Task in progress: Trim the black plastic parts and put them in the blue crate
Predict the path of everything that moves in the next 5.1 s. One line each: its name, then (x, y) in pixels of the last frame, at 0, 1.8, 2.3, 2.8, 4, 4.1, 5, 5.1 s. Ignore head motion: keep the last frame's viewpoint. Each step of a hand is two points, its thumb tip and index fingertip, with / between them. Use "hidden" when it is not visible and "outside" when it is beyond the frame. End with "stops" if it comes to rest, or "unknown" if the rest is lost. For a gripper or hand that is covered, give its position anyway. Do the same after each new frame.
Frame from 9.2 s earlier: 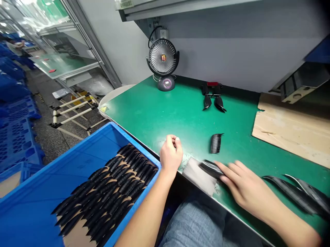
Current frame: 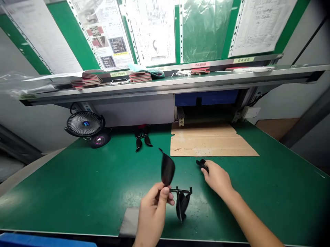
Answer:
curved black plastic part: hidden hidden hidden (115, 219) (160, 207) (158, 208) stops
black plastic sprue frame: (179, 191) hidden (27, 230) hidden hidden hidden hidden hidden
metal trimming knife: hidden hidden hidden hidden (194, 234) (194, 235) (188, 227) (187, 227)

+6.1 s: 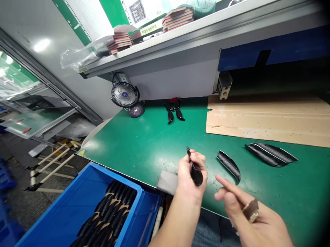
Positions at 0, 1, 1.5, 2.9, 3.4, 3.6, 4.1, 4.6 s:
curved black plastic part: (195, 170) (196, 149) stops
curved black plastic part: (229, 165) (234, 208) (206, 174) (209, 173) (190, 165) (178, 151) (183, 148) (189, 145)
curved black plastic part: (265, 156) (265, 156) (265, 156) (265, 156) (265, 156) (265, 156) (256, 147) (232, 180)
metal trimming knife: (250, 210) (281, 221) hidden (244, 199) (255, 174) (259, 167) (265, 153) (303, 228)
left hand: (192, 154)/(191, 152) (235, 165)/(253, 190) (188, 141)/(198, 150) (193, 143)/(202, 154) (185, 143)/(189, 148) (184, 130)/(185, 139) (199, 135)/(196, 131) (231, 147)/(233, 148)
right hand: (219, 193)/(215, 182) (264, 206)/(250, 190) unknown

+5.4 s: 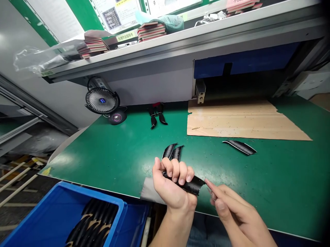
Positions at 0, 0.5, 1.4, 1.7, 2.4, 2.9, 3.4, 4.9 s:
curved black plastic part: (189, 184) (191, 189) (189, 185) (189, 183) (205, 185) (225, 164) (223, 171) (223, 171)
curved black plastic part: (241, 147) (241, 147) (241, 147) (241, 147) (241, 147) (241, 147) (237, 139) (184, 188)
metal trimming knife: (219, 202) (210, 198) (235, 216) (248, 209) (249, 208) (256, 178) (260, 149) (217, 201)
left hand: (158, 159)/(169, 179) (156, 166)/(172, 188) (161, 161)/(172, 182) (165, 157)/(170, 175) (188, 163)/(195, 180) (209, 156)/(198, 151) (220, 157)/(203, 150) (174, 166)/(184, 187)
right hand: (214, 206)/(203, 185) (205, 201)/(195, 183) (214, 203)/(209, 186) (213, 205)/(207, 190) (226, 194)/(228, 190) (242, 170)/(240, 169) (250, 145)/(250, 148) (209, 200)/(197, 189)

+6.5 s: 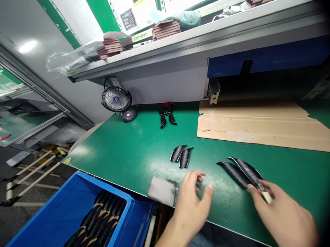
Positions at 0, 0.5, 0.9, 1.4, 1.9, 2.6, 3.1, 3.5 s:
curved black plastic part: (185, 157) (185, 159) (183, 224) (164, 199) (166, 203) (166, 200) (168, 196) (168, 196)
left hand: (207, 183)/(204, 174) (187, 168)/(187, 169) (173, 213)/(182, 218) (133, 176)/(137, 171) (135, 175)/(139, 174) stops

